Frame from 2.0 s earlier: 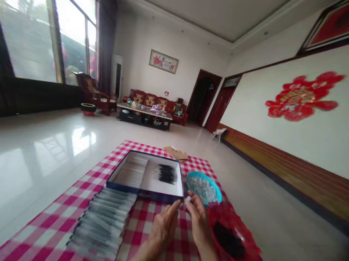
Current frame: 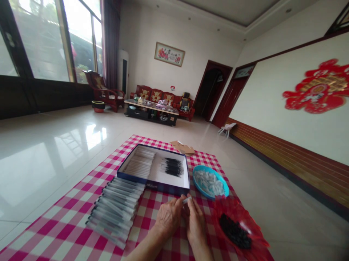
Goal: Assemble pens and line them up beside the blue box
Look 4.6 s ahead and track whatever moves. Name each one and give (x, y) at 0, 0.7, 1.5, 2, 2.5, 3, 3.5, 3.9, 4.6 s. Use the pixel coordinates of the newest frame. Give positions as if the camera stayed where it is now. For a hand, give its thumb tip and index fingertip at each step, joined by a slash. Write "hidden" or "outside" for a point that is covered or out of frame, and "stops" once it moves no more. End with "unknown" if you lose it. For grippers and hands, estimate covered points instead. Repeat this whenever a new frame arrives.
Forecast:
clear pen with black ink: (183, 203) (139, 185) hidden hidden hidden hidden hidden hidden hidden
clear pen barrel: hidden hidden hidden (148, 159) (175, 189) (169, 184) (169, 184) (169, 182) (184, 196)
black ink refill: hidden hidden hidden hidden hidden hidden hidden (169, 168) (199, 193)
left hand: (180, 206)/(183, 206) (138, 185)/(142, 187) (141, 172)/(141, 176) (153, 163)/(152, 161) (175, 189)/(176, 187) (169, 186)/(170, 182) (169, 186)/(171, 182) (169, 185)/(171, 181) (182, 200)/(188, 192)
right hand: (190, 198)/(186, 195) (192, 198)/(188, 196) (191, 199)/(187, 196) (191, 200)/(185, 197) (191, 200)/(186, 199) (177, 172)/(169, 171) (172, 176)/(170, 177) (172, 172)/(167, 171) (208, 185)/(218, 176)

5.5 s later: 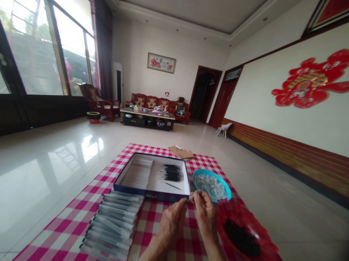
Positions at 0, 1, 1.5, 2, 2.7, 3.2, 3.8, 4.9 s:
small clear pen cap: hidden hidden hidden (210, 187) (189, 199) (188, 201) (188, 202) (184, 204)
left hand: (183, 210)/(188, 200) (181, 207)/(185, 199) (182, 206)/(183, 200) (182, 206)/(184, 200) (182, 207)/(185, 200) (181, 207)/(185, 202) (180, 207)/(183, 213) (182, 207)/(184, 203)
right hand: (196, 194)/(195, 193) (204, 197)/(197, 193) unknown

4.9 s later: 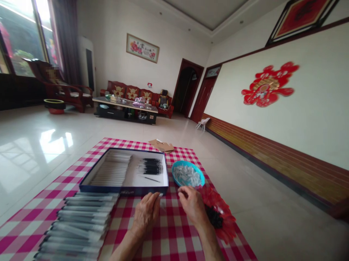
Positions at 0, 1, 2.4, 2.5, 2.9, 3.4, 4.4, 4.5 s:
small black pen end plug: hidden (189, 192) (164, 196) (165, 197) (165, 198) (166, 198) hidden hidden
left hand: (159, 199)/(161, 194) (158, 198)/(161, 191) (159, 198)/(162, 201) (160, 198)/(163, 200) (161, 200)/(165, 200) (161, 202)/(165, 201) stops
right hand: (182, 193)/(178, 192) (190, 187)/(190, 188) (166, 196)/(165, 195) (166, 195)/(165, 199) (168, 197)/(165, 198) (169, 198)/(166, 200) (168, 197)/(165, 203) (168, 198)/(165, 203)

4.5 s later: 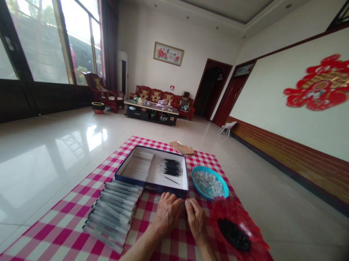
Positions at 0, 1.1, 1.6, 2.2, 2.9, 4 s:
clear pen barrel: (174, 202) (170, 193) (177, 198) (182, 200) (181, 202) (185, 201)
small clear pen cap: hidden (173, 186) (181, 194) (188, 196) (187, 196) (192, 196)
left hand: (181, 204)/(184, 206) (173, 192)/(176, 190) (176, 200)/(179, 196) (181, 205)/(188, 198) (184, 201)/(183, 213) (186, 206)/(185, 209)
right hand: (188, 202)/(185, 206) (182, 208)/(178, 206) (189, 198)/(188, 193) (192, 196)/(191, 194) (188, 197)/(184, 192) unknown

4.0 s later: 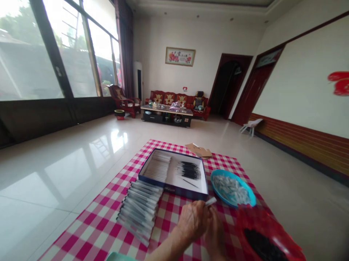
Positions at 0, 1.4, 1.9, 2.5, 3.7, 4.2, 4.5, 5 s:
clear pen barrel: hidden hidden hidden hidden (164, 158) (186, 177) (189, 192) (186, 188)
left hand: (206, 210)/(205, 213) (136, 173)/(137, 184) (136, 175)/(138, 183) (134, 179)/(137, 181) (169, 163)/(168, 159) (187, 175)/(188, 175) (192, 194)/(192, 190) (187, 190)/(189, 186)

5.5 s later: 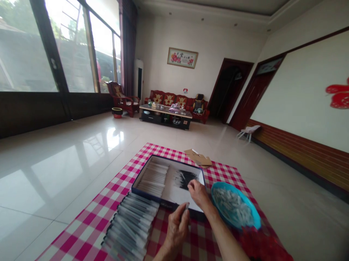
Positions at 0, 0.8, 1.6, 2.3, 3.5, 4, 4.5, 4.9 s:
clear pen barrel: (186, 207) (203, 232) (201, 227) (201, 230) (197, 226) (198, 225) (200, 226) (191, 235)
black ink refill: (187, 184) (220, 225) (206, 225) hidden hidden hidden hidden hidden
small clear pen cap: hidden hidden hidden hidden hidden (226, 197) (241, 205) (244, 221)
left hand: (188, 211)/(189, 204) (205, 237)/(211, 229) (201, 232)/(204, 231) (199, 231)/(203, 225) (199, 228)/(201, 223) (198, 228)/(202, 222) (199, 231)/(203, 222) (207, 241)/(213, 238)
right hand: (189, 185)/(188, 187) (229, 226)/(246, 216) (212, 225)/(208, 220) (211, 236)/(205, 227) (223, 205)/(224, 205) (224, 199)/(223, 197) (240, 207)/(236, 202) (243, 221)/(241, 215)

